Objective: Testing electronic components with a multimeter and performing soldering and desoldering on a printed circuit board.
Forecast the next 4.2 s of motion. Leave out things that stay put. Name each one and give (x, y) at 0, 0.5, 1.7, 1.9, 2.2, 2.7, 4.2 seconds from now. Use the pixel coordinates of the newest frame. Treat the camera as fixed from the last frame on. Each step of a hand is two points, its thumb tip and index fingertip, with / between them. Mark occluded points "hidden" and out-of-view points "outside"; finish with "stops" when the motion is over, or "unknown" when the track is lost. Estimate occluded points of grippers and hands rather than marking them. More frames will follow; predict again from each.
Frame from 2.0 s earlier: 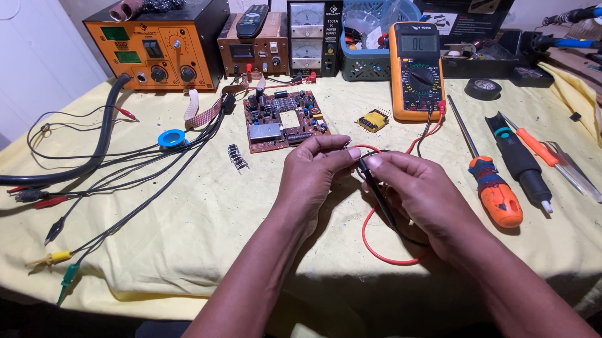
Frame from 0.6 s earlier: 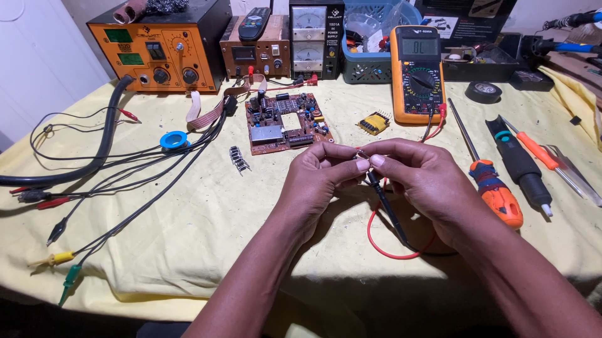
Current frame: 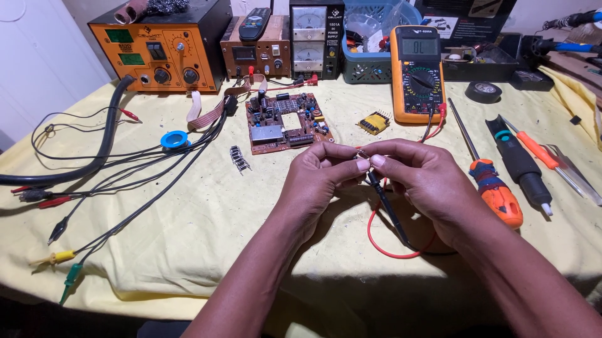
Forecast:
red and black multimeter probes: (380, 192) (380, 192) (382, 174) (378, 174) (375, 175) (371, 185) (373, 174)
small diode: (361, 154) (361, 154) (348, 143) (345, 141) (344, 142) (344, 144) (337, 139)
left hand: (369, 164)/(357, 153) (369, 165)/(357, 153) (348, 147)/(343, 134) (352, 149)/(337, 133) (353, 147)/(331, 135) (350, 149)/(332, 139) (347, 145)/(329, 134)
right hand: (371, 161)/(360, 150) (371, 162)/(360, 151) (366, 178)/(369, 168) (361, 180)/(363, 171) (357, 181)/(366, 175) (381, 149)/(364, 150) (356, 166)/(355, 169)

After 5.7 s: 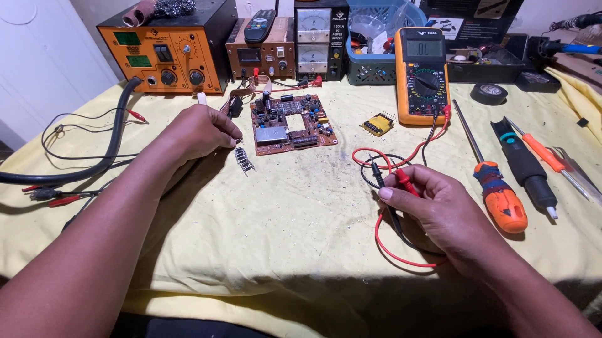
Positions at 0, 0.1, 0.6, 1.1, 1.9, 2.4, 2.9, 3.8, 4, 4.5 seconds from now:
red and black multimeter probes: (395, 186) (395, 186) (395, 187) (394, 186) (395, 186) (408, 175) (417, 180) stops
printed circuit board with ribbon cable: (293, 123) (293, 123) (293, 123) (293, 123) (293, 123) (293, 123) (297, 120) (326, 76) (298, 66) (284, 73)
left hand: (233, 143)/(241, 138) (234, 142)/(241, 140) (233, 144)/(242, 143) (231, 137)/(239, 135) (252, 163)/(236, 129) (283, 184)/(284, 172) (308, 146)/(302, 123) (330, 94)/(336, 72) (305, 49)/(297, 23) (236, 56)/(256, 45)
right hand: (382, 192)/(384, 184) (381, 193)/(383, 185) (382, 193)/(384, 185) (383, 192)/(385, 186) (382, 191)/(384, 184) (396, 180)/(398, 173) (405, 185)/(405, 180) stops

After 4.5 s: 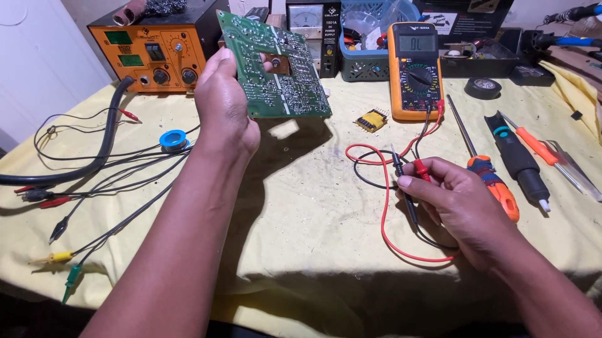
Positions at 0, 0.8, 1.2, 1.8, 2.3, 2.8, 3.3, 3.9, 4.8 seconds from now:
red and black multimeter probes: (412, 175) (415, 173) (417, 173) (416, 174) (416, 173) (418, 174) (416, 175) (421, 174) (530, 168)
printed circuit board with ribbon cable: (275, 69) (312, 113) (336, 146) (335, 151) (332, 150) (332, 150) (332, 150) (341, 151) (331, 149)
black multi-lead test cable bundle: (183, 155) (183, 155) (183, 155) (183, 155) (199, 151) stops
left hand: (227, 54)/(247, 42) (265, 87)/(276, 86) (299, 112)/(301, 118) (294, 123)/(308, 124) (245, 113)/(214, 103) (236, 117)/(220, 97) (266, 103)/(269, 90) (366, 148)/(309, 121) (324, 161)/(307, 167)
right hand: (400, 181)/(401, 177) (404, 180)/(406, 174) (406, 177)/(407, 173) (405, 179)/(403, 172) (406, 179)/(405, 171) (408, 178)/(407, 171) (406, 180)/(407, 172) (414, 177)/(412, 174) (528, 159)/(521, 142)

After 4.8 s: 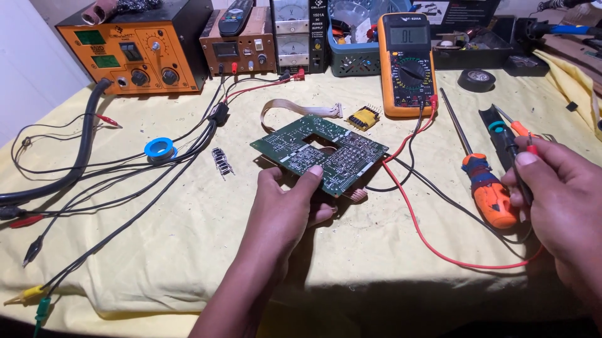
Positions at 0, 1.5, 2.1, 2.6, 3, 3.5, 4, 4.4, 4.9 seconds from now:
red and black multimeter probes: (527, 164) hidden (507, 177) stops
printed circuit board with ribbon cable: (321, 152) (330, 181) (321, 145) stops
left hand: (314, 165)/(297, 170) (289, 199)/(298, 176) (277, 160)/(291, 148) (279, 155)/(282, 150) (280, 153)/(284, 151) (280, 153)/(285, 151) (281, 156)/(286, 151) (281, 157)/(286, 151) (289, 162)/(287, 144)
right hand: (525, 156)/(517, 138) (427, 170)/(426, 140) (357, 166)/(359, 141) (357, 168)/(363, 143) (356, 166)/(362, 144) (357, 165)/(360, 143) (358, 167)/(361, 144) (361, 166)/(365, 144) (366, 169)/(372, 138)

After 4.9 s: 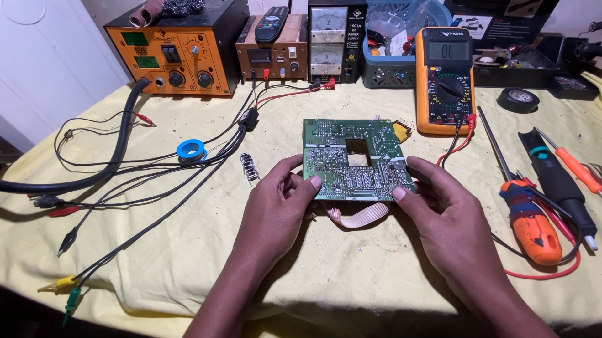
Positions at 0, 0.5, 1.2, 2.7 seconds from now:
left hand: (317, 177)/(315, 157) (311, 177)/(314, 156) (310, 180)/(310, 164) (199, 147)/(194, 141)
right hand: (397, 190)/(404, 158) (395, 192)/(407, 158) (394, 189)/(393, 165) (402, 188)/(397, 169)

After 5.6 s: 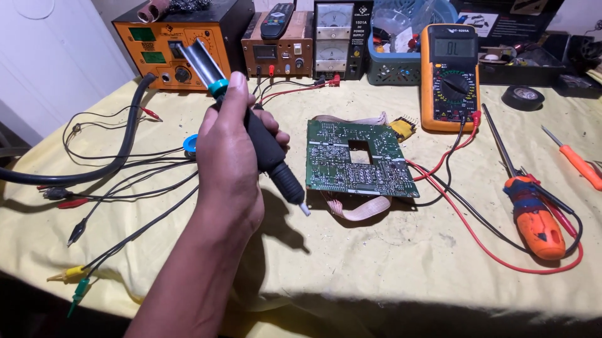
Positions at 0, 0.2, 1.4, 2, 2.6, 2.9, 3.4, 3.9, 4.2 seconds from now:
black and teal desoldering pump: (250, 127) (272, 91) (296, 119) (296, 114) (299, 114) (300, 114) (303, 111) (314, 114) (322, 112)
blue soldering iron: hidden outside (524, 157) (518, 155) (517, 146) (514, 140) (513, 139) (516, 140) (518, 142)
left hand: (239, 78)/(249, 99) (260, 52)/(257, 67) (293, 89)/(287, 99) (299, 86)/(292, 98) (306, 86)/(298, 95) (308, 86)/(298, 93) (311, 83)/(303, 87) (300, 82)/(308, 92) (315, 79)/(321, 97)

